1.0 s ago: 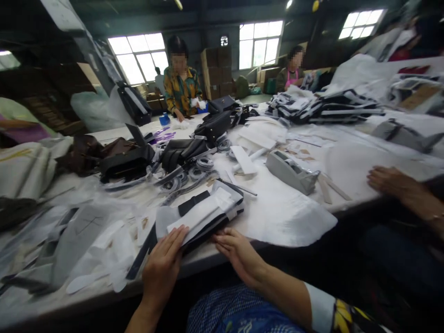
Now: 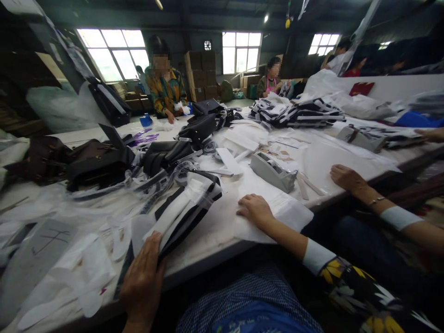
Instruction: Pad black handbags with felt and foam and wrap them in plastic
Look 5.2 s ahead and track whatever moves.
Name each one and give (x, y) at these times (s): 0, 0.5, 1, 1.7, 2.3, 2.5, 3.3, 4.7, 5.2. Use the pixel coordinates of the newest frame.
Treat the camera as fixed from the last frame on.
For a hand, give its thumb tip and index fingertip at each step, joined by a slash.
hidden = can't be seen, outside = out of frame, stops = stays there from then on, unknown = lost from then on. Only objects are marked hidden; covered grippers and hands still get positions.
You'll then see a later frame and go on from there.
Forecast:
black handbag with wrapped handle: (182, 211) (179, 209) (175, 209) (185, 204) (191, 229) (188, 227) (188, 231) (190, 229) (195, 224)
white rectangular foam pad: (179, 207) (177, 204) (174, 204) (184, 199) (193, 228) (191, 227) (191, 230) (193, 228) (195, 224)
translucent white wrapping strip: (239, 194) (228, 198) (213, 247) (179, 270) (170, 225) (171, 224) (155, 238) (178, 241) (183, 265)
left hand: (162, 254)/(157, 236) (161, 251)/(152, 233) (158, 251)/(148, 233) (168, 242)/(165, 227) (177, 266)/(189, 247) (177, 265)/(189, 246) (175, 266)/(187, 244) (175, 268)/(183, 249) (179, 265)/(183, 247)
right hand: (237, 210)/(238, 205) (219, 220)/(218, 219) (201, 252)/(205, 221) (188, 268)/(177, 259) (170, 198)/(175, 196) (168, 194)/(173, 194) (169, 229)/(158, 234) (171, 227)/(174, 226) (195, 296)/(192, 281)

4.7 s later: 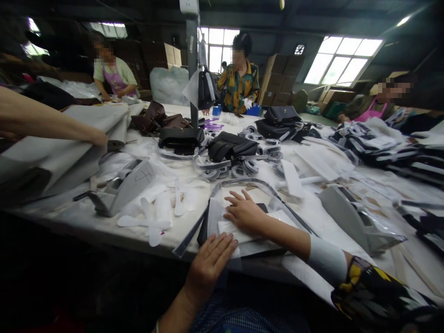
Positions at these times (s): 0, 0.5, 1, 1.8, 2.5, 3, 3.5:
black handbag with wrapped handle: (248, 229) (253, 227) (258, 228) stops
translucent white wrapping strip: (225, 231) (227, 257) (231, 283) (236, 287) (231, 273) (230, 290) (240, 279)
right hand: (225, 215)/(225, 215) (230, 294)/(226, 275) (227, 321)/outside (244, 262)/(235, 257) (250, 286)/(236, 280) (238, 294)/(226, 288) (249, 272)/(235, 269)

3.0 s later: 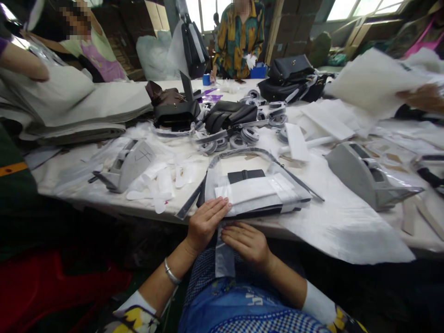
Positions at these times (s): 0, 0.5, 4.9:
translucent white wrapping strip: (225, 242) (232, 233) hidden
right hand: (232, 245)/(222, 241) (238, 226)/(225, 225) unknown

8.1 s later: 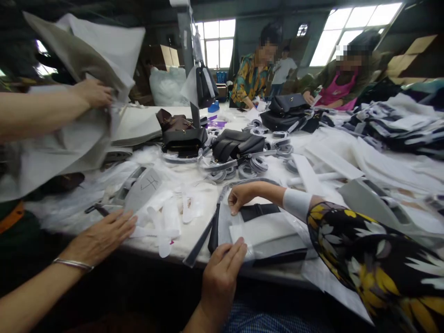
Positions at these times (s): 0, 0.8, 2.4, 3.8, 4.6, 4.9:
black handbag with wrapped handle: (262, 231) (263, 231) (263, 219) (266, 227) stops
brown paper strip: hidden hidden hidden hidden (308, 195) (316, 200)
left hand: (237, 257)/(247, 244) (237, 257)/(248, 245) (220, 245)/(213, 237) (243, 214)/(234, 205) (238, 196)/(235, 199) (242, 193)/(240, 202)
right hand: (233, 216)/(235, 210) (232, 222)/(228, 207) (312, 210)/(316, 189) unknown

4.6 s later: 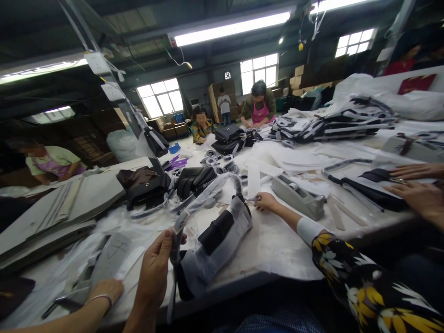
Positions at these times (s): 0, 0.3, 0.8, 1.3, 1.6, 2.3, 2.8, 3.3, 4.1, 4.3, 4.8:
black handbag with wrapped handle: (216, 242) (216, 243) (216, 239) (216, 239) (216, 239) (211, 246) (210, 250) (215, 245) (216, 236) (217, 242) (215, 246)
brown paper strip: (253, 201) (257, 202) (258, 203) (253, 203) (235, 200) (211, 200) (218, 198) (212, 169) (220, 200) (218, 206) (218, 206)
coiled strap wrapped in plastic: hidden hidden (209, 185) (215, 183) (218, 190) (203, 210) (204, 214) (202, 212) (200, 199) (206, 195) (206, 193)
left hand: (171, 232)/(180, 233) (173, 229)/(182, 234) (203, 189)/(203, 192) (221, 188)/(220, 185) (217, 199)/(219, 194) (210, 209)/(208, 211) (199, 202)/(203, 194) (191, 198)/(201, 195) (193, 191)/(194, 186) (200, 192)/(201, 186) (204, 194)/(202, 187)
right hand: (251, 201)/(252, 201) (259, 203)/(260, 202) (261, 203)/(260, 206) (258, 212)/(255, 215) (240, 207)/(235, 207) (218, 209)/(213, 211) (224, 209)/(221, 211) (220, 182)/(217, 185) (232, 207)/(232, 209) (225, 208)/(225, 212) (211, 189)/(205, 202)

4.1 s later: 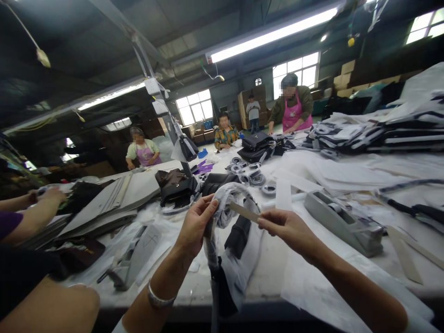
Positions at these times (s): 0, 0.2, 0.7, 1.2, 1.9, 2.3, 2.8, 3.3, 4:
black handbag with wrapped handle: (237, 250) (239, 256) (236, 260) (235, 259) (234, 262) (234, 273) (234, 272) (238, 277) (243, 251)
brown paper strip: (244, 213) (242, 219) (242, 220) (226, 209) (219, 205) (230, 208) (223, 210) (225, 209) (220, 208)
coiled strap wrapped in plastic: (225, 209) (231, 207) (231, 205) (233, 202) (230, 204) (235, 201) (234, 203) (236, 205) (231, 214)
left hand: (218, 201)/(219, 195) (226, 203)/(226, 196) (229, 206)/(227, 198) (224, 206)/(201, 189) (226, 207)/(224, 197) (231, 211)/(226, 200) (222, 213)/(224, 202) (231, 226)/(226, 203) (225, 210)/(220, 204)
right hand: (257, 222)/(256, 224) (249, 222)/(249, 226) (236, 201)/(229, 212) (231, 203)/(228, 209) (236, 211)/(228, 206) (235, 208)/(229, 203) (229, 209)/(228, 215) (231, 212)/(228, 212) (313, 209)/(309, 206)

